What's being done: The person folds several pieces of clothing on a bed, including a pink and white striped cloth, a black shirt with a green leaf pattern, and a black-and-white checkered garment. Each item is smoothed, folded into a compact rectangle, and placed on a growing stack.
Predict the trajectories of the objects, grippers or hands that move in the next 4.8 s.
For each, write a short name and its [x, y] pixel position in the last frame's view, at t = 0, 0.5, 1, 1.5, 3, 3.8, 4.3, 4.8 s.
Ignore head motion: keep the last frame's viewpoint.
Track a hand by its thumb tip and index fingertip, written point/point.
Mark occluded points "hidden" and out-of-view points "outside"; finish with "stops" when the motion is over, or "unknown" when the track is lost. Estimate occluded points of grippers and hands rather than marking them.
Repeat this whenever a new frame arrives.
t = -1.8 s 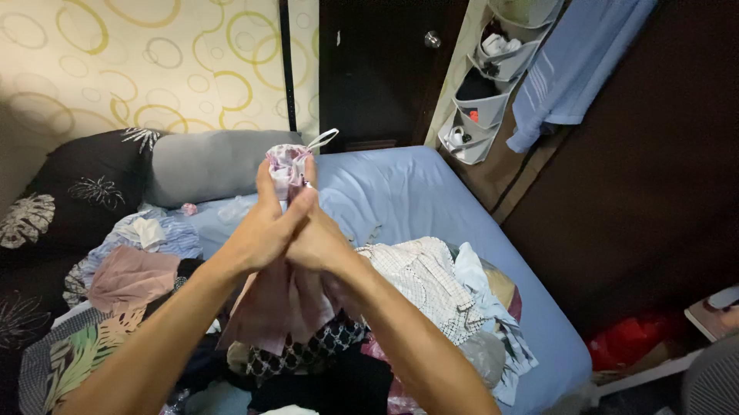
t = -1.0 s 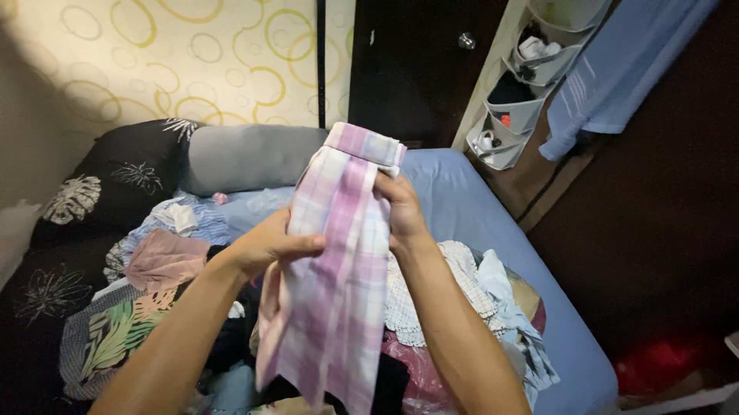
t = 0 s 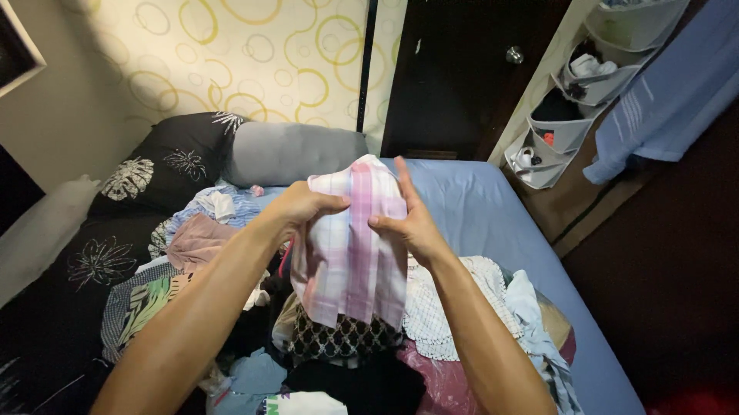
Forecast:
pink and white plaid cloth: [356, 242] [355, 247] [339, 266] [355, 296] [372, 294] [372, 307] stops
black shirt with green leaf pattern: [156, 300] [156, 300] [156, 300] [156, 300] [156, 300] [156, 300] [175, 297] [169, 294]
left hand: [345, 202]/[347, 200] [351, 231]/[359, 178] [336, 232]/[311, 193] [336, 318]/[359, 293] [301, 321]/[294, 289] [156, 297]/[136, 280] [146, 306]/[131, 320] [152, 315]/[147, 319]
right hand: [373, 226]/[398, 167] [376, 220]/[377, 190] [365, 235]/[376, 227] [381, 293]/[384, 296] [306, 297]/[313, 270] [186, 292]/[192, 259] [189, 296]/[192, 264] [192, 305]/[196, 273]

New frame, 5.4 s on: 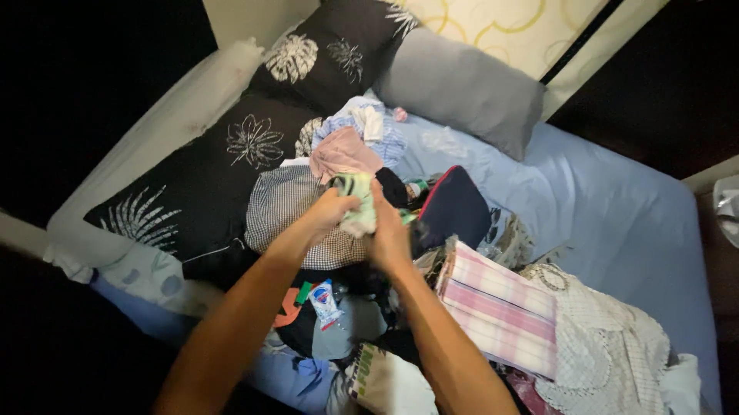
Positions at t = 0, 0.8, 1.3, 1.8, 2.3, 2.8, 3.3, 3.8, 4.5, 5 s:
black shirt with green leaf pattern: [354, 202] [576, 309] [580, 325] [607, 345] [610, 333] [604, 331] [679, 324] [707, 336] [687, 339] [664, 317]
left hand: [359, 202]/[365, 196] [602, 340]/[616, 274] [638, 271]/[628, 257] [627, 336]/[657, 298] [566, 251]/[563, 242] [570, 289]/[568, 266] [716, 253]/[701, 231] outside outside [659, 237]/[662, 203]
right hand: [358, 231]/[375, 188] [645, 290]/[609, 279] [661, 296]/[683, 277] [711, 295]/[712, 269] outside outside outside outside outside outside

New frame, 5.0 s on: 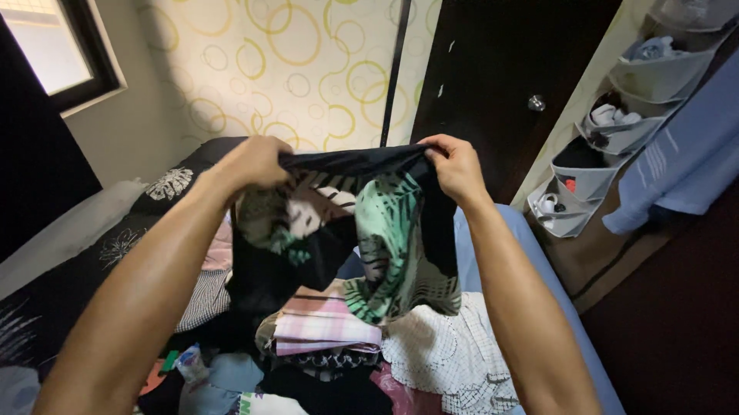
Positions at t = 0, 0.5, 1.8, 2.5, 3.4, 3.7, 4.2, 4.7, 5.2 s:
black shirt with green leaf pattern: [346, 231] [359, 244] [345, 228] [343, 237] [383, 224] [389, 226] [406, 204] [391, 227] [370, 228]
left hand: [283, 175]/[288, 161] [313, 156]/[313, 149] [356, 106]/[352, 97] [292, 144]/[296, 144] [332, 108]/[333, 110] [357, 90]/[353, 89] [380, 35]/[380, 25] [355, 157]/[368, 160] [343, 118]/[361, 129]
right hand: [427, 151]/[420, 145] [382, 185]/[384, 160] [354, 207]/[326, 182] [394, 209]/[401, 190] [454, 123]/[451, 126] [443, 105]/[444, 113] [489, 80]/[484, 82] [480, 116]/[472, 118] [397, 223]/[388, 227]

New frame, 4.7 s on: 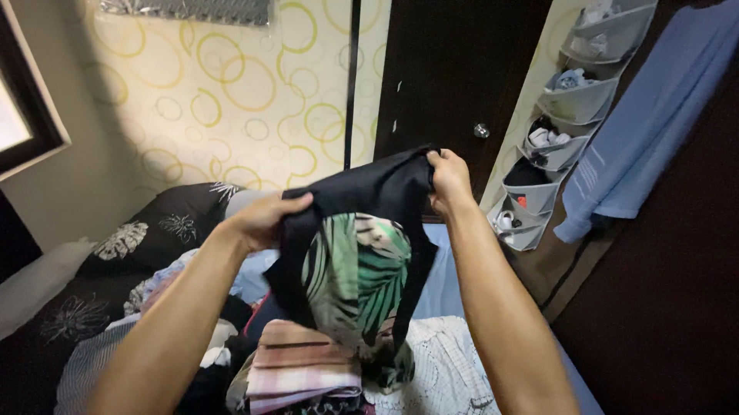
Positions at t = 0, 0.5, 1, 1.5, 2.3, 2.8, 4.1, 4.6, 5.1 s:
black shirt with green leaf pattern: [356, 263] [335, 266] [316, 265] [322, 255] [316, 257] [310, 270] [308, 277] [321, 259] [321, 249]
left hand: [313, 199]/[327, 200] [298, 162]/[317, 171] [252, 188]/[273, 190] [263, 210]/[278, 207] [250, 155]/[255, 151] [246, 172]/[235, 164] [242, 194]/[247, 188] [235, 197]/[239, 183] [234, 158]/[242, 147]
right hand: [429, 150]/[422, 153] [363, 258]/[354, 263] [376, 246]/[378, 239] [401, 210]/[396, 206] [402, 215]/[400, 183] [411, 198]/[407, 183] [401, 205]/[395, 193] [414, 173]/[411, 178] [444, 144]/[434, 145]

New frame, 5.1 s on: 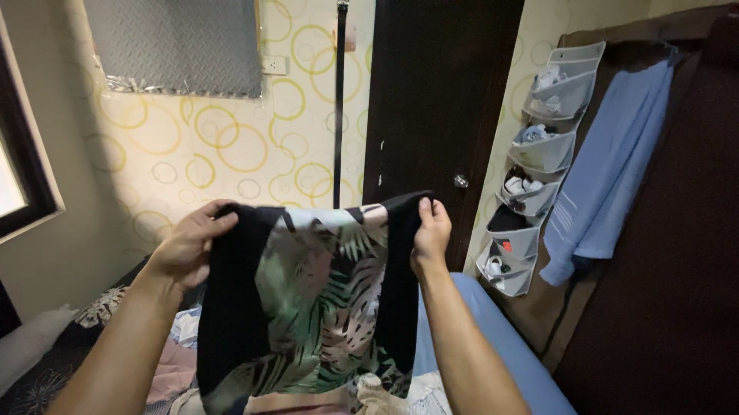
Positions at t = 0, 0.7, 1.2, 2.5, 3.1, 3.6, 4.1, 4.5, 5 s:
black shirt with green leaf pattern: [314, 302] [326, 311] [275, 302] [327, 322] [293, 321] [309, 332] [325, 337] [325, 328] [320, 325]
left hand: [234, 222]/[242, 211] [327, 222]/[334, 206] [291, 208]/[282, 209] [292, 261]/[307, 259] [273, 247]/[285, 256] [277, 257]/[261, 242] [277, 290]/[281, 273] [274, 255]/[287, 262] [275, 242]/[298, 239]
right hand: [423, 199]/[414, 200] [336, 223]/[327, 223] [335, 261]/[335, 244] [369, 233]/[359, 236] [342, 285]/[343, 247] [346, 284]/[341, 270] [349, 275]/[350, 273] [371, 252]/[367, 252] [367, 263]/[366, 252]

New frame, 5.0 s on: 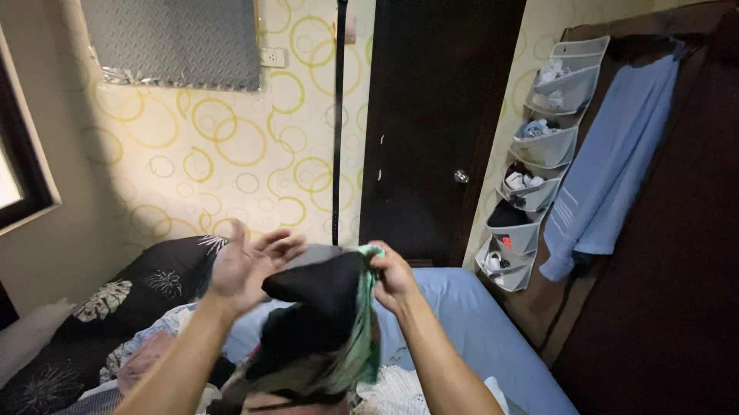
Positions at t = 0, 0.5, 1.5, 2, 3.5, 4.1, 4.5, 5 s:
black shirt with green leaf pattern: [318, 323] [332, 333] [370, 388] outside [388, 393] [386, 401] [390, 404] [387, 409]
left hand: [272, 240]/[295, 236] [314, 269]/[323, 274] [342, 320]/[346, 312] [371, 289]/[376, 292] [374, 313]/[373, 306] [388, 327]/[387, 326] [383, 329]/[388, 321] [391, 331]/[388, 330]
right hand: [365, 261]/[364, 250] [370, 264]/[370, 255] [393, 296]/[380, 283] [400, 315]/[389, 313] [408, 308]/[407, 314] [410, 326]/[405, 323] [409, 329]/[404, 324] [411, 333]/[405, 327]

